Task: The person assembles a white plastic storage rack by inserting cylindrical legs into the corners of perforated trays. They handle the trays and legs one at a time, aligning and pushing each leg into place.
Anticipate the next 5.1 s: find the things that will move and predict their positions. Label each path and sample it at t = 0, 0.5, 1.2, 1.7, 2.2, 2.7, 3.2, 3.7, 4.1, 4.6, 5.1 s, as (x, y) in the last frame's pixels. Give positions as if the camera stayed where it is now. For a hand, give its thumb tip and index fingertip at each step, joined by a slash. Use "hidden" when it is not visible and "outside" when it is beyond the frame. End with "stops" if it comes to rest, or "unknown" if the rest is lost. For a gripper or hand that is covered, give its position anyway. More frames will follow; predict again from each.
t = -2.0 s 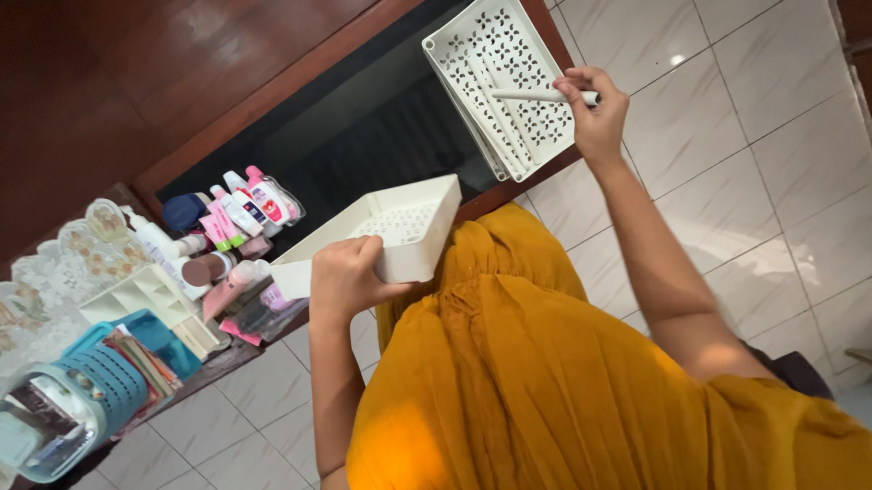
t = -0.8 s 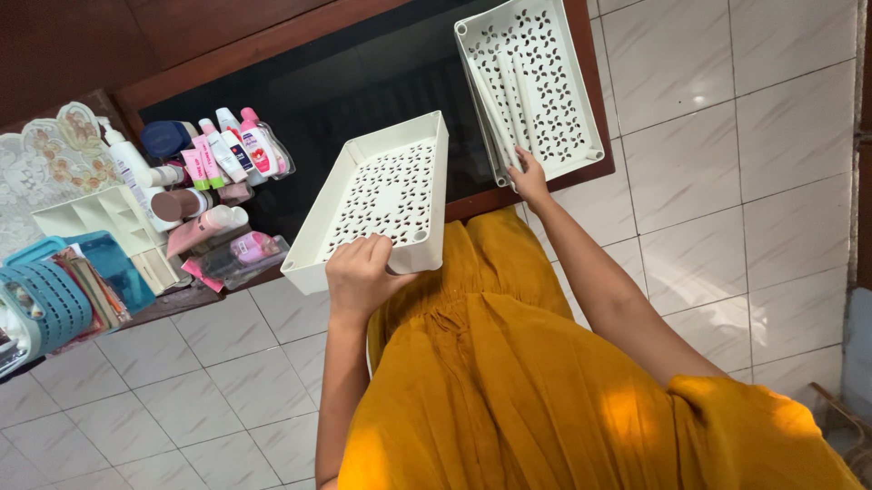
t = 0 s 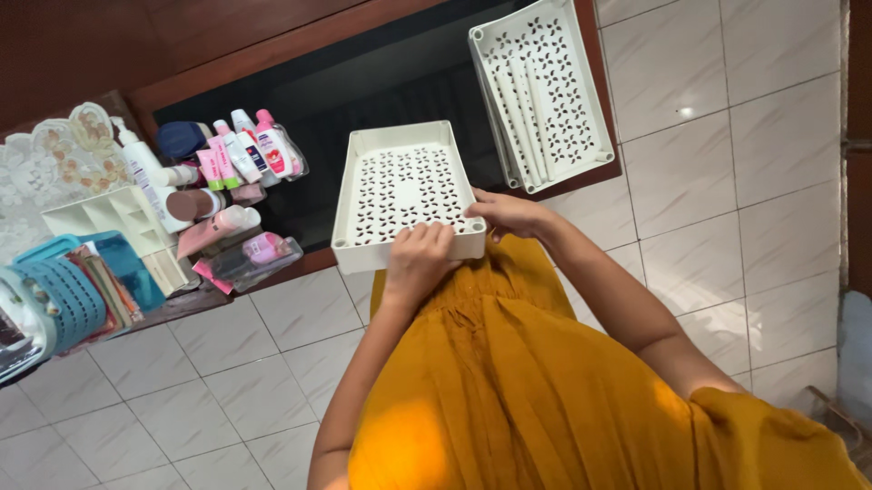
white perforated plastic tray: (406, 191) (380, 169) (344, 174) (358, 176) (356, 166) (354, 167) (357, 168) (361, 172) (362, 165) (367, 164) (377, 157)
left hand: (458, 261)/(445, 239) (374, 245)/(342, 232) (329, 229)/(330, 226) (335, 214)/(335, 206) (335, 204)/(333, 196) (340, 216)/(334, 206) (346, 236)/(337, 221) (350, 238)/(346, 228) (348, 227)/(344, 218) (363, 232)/(337, 215) (441, 211)/(427, 190)
right hand: (465, 211)/(455, 188) (457, 211)/(447, 167) (423, 198)/(418, 186) (419, 223)/(419, 215) (411, 210)/(412, 198) (413, 211)/(414, 199) (410, 214)/(412, 210) (413, 214)/(414, 206) (416, 209)/(414, 198) (422, 200)/(424, 201) (483, 137)/(481, 134)

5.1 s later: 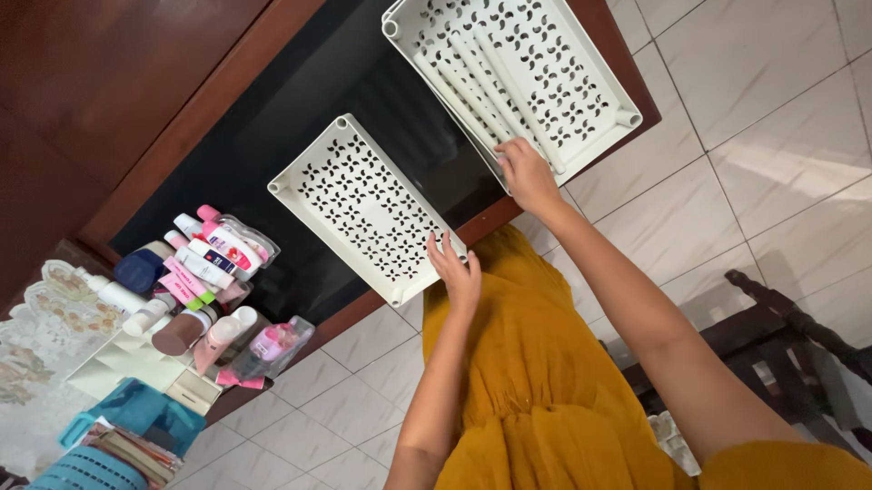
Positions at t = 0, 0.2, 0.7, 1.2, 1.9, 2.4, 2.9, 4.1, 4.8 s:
white perforated plastic tray: (371, 211) (371, 208) (369, 204) (363, 205) (340, 226) stops
white cylindrical plastic leg: (459, 103) (461, 104) (467, 100) (461, 188) (392, 261) (347, 308) (365, 346) (383, 363) (371, 347)
left hand: (470, 252)/(445, 232) (474, 240)/(449, 219) (462, 253)/(439, 235) (458, 258)/(435, 235) (353, 333)/(343, 326) (300, 389)/(278, 385) (310, 423)/(293, 409) (325, 334)/(339, 325) (289, 368)/(297, 354)
right hand: (501, 157)/(497, 151) (502, 152)/(500, 146) (500, 147)/(504, 140) (457, 233)/(449, 223) (363, 291)/(357, 271) (384, 246)/(384, 222) (405, 288)/(397, 282) (381, 410)/(396, 384) (431, 344)/(437, 329)

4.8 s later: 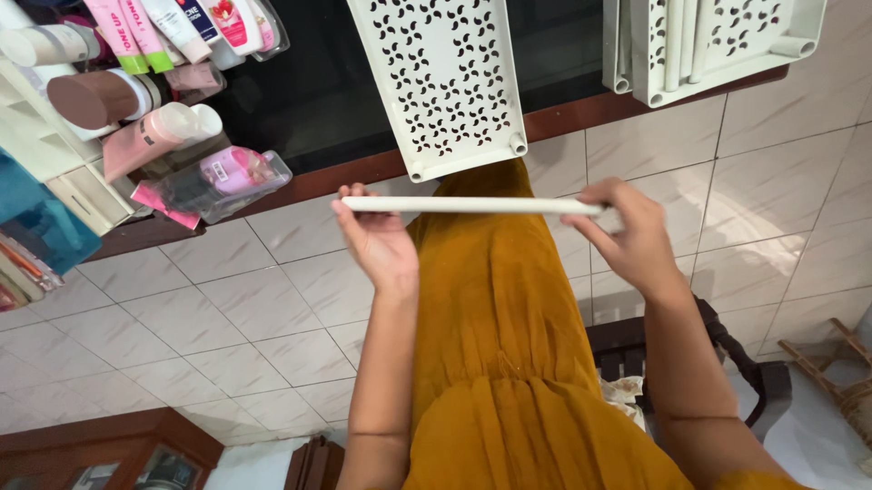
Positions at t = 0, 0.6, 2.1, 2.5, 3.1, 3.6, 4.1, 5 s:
white perforated plastic tray: (441, 52) (441, 52) (423, 47) (420, 44) (419, 51) (414, 43) (436, 27) (436, 27)
white cylindrical plastic leg: (474, 206) (573, 230) (540, 187) (540, 178) (541, 185) (544, 179) stops
white cylindrical plastic leg: (674, 35) (674, 35) (674, 35) (674, 35) (674, 35) (674, 35) (674, 35) outside
left hand: (335, 208)/(346, 194) (603, 305)/(595, 283) (482, 167)/(494, 149) (478, 167)/(490, 150) (479, 167)/(491, 150) (471, 148)/(481, 128) (617, 76)/(626, 59) (631, 37)/(640, 20)
right hand: (568, 219)/(584, 203) (536, 186)/(542, 178) (510, 154)/(518, 141) (514, 162)/(522, 155) (511, 157)/(518, 153) (571, 147)/(577, 126) (665, 50)/(672, 35) (632, 40)/(645, 23)

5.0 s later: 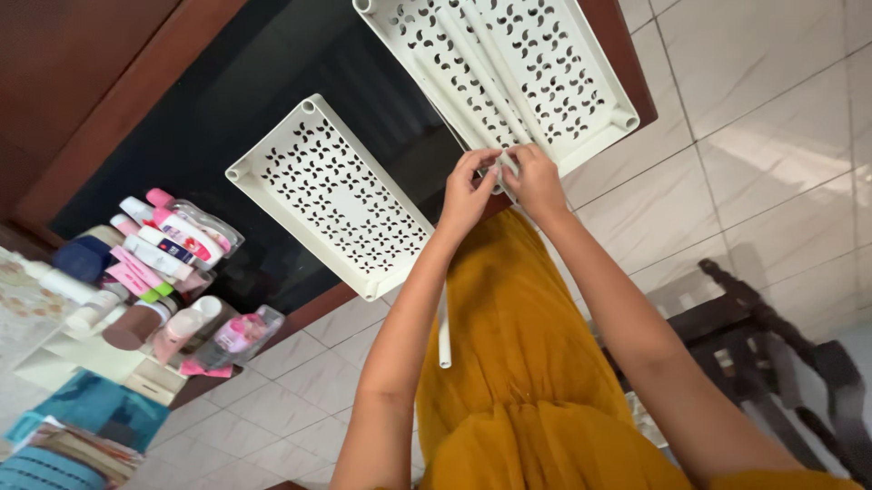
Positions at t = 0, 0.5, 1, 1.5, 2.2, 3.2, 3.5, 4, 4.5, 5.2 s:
white perforated plastic tray: (341, 200) (341, 200) (341, 200) (341, 200) (341, 200) (341, 200) (353, 210) (356, 206) (337, 227) (339, 225)
white cylindrical plastic leg: (474, 93) (453, 221) (319, 392) outside outside (345, 357) (353, 352) (342, 380) (315, 405) (305, 411)
left hand: (495, 171)/(499, 155) (447, 211)/(434, 167) (344, 363)/(288, 352) (191, 436)/(169, 419) (226, 391)/(222, 369) (384, 297)/(377, 288) (391, 288)/(384, 282) (392, 293)/(384, 285) (378, 323)/(373, 316) (384, 316)/(374, 308)
right hand: (503, 165)/(508, 149) (515, 228)/(515, 211) (465, 282)/(457, 271) (415, 342)/(409, 321) (328, 422)/(319, 413) (382, 307)/(382, 303) (377, 304)/(378, 302) (378, 308)/(375, 304) (384, 304)/(382, 300) (390, 303)/(378, 297)

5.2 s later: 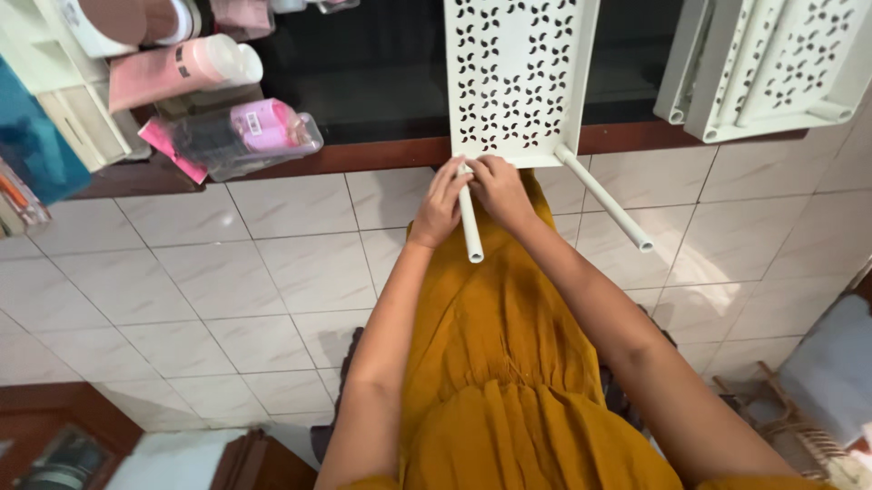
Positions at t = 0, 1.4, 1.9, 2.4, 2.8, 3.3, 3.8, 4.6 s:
white perforated plastic tray: (516, 46) (468, 63) (459, 82) (458, 87) (477, 76) (503, 62) (490, 54) (466, 45)
white cylindrical plastic leg: (469, 218) outside stops
left hand: (463, 194)/(467, 176) (447, 135)/(420, 114) (436, 150)/(406, 159) (358, 140)/(340, 131) (407, 180)/(398, 172) (474, 181)/(455, 170) (412, 166)/(394, 160) (415, 158)/(406, 136)
right hand: (477, 183)/(472, 167) (554, 176)/(555, 159) (524, 169)/(526, 163) (522, 156)/(514, 154) (569, 95)/(559, 95) (512, 145)/(536, 109) (543, 123)/(558, 78) (526, 147)/(536, 113)

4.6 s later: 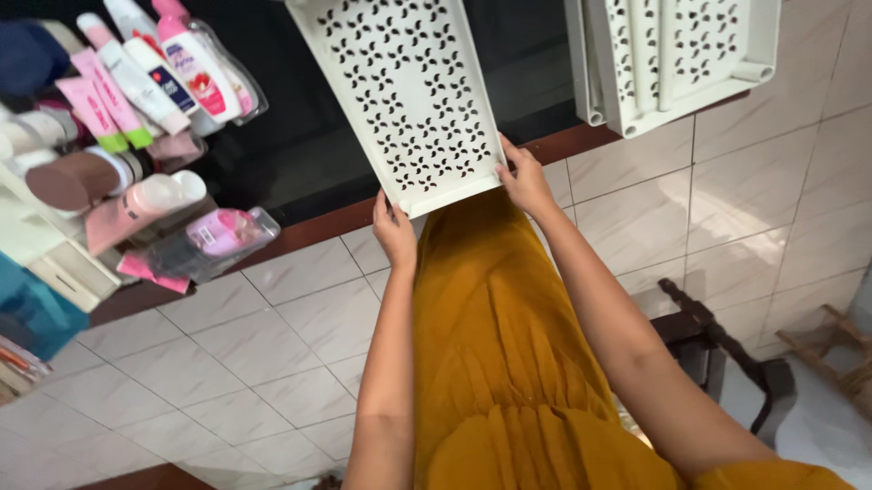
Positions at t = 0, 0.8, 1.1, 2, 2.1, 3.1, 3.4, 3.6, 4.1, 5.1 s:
white perforated plastic tray: (409, 93) (413, 70) (416, 71) (432, 70) stops
white cylindrical plastic leg: (639, 52) (607, 15) (625, 11) (538, 153) (492, 183) (503, 196) (501, 208) (481, 199) (542, 226) (595, 236)
left hand: (395, 205)/(382, 187) (505, 167)/(487, 136) (510, 166)/(494, 134) (473, 182)/(466, 149) (471, 188)/(458, 146) (392, 177)/(396, 166) (402, 180)/(408, 166) (381, 183)/(376, 167) (545, 255)/(543, 238) (481, 196)/(486, 187)
right hand: (496, 167)/(497, 132) (607, 85)/(622, 62) (604, 89)/(620, 73) (530, 204)/(527, 188) (525, 216)/(519, 197) (579, 223)/(596, 204) (564, 242)/(585, 219) (559, 231)/(567, 210) (535, 204)/(538, 188) (535, 220)/(537, 206)

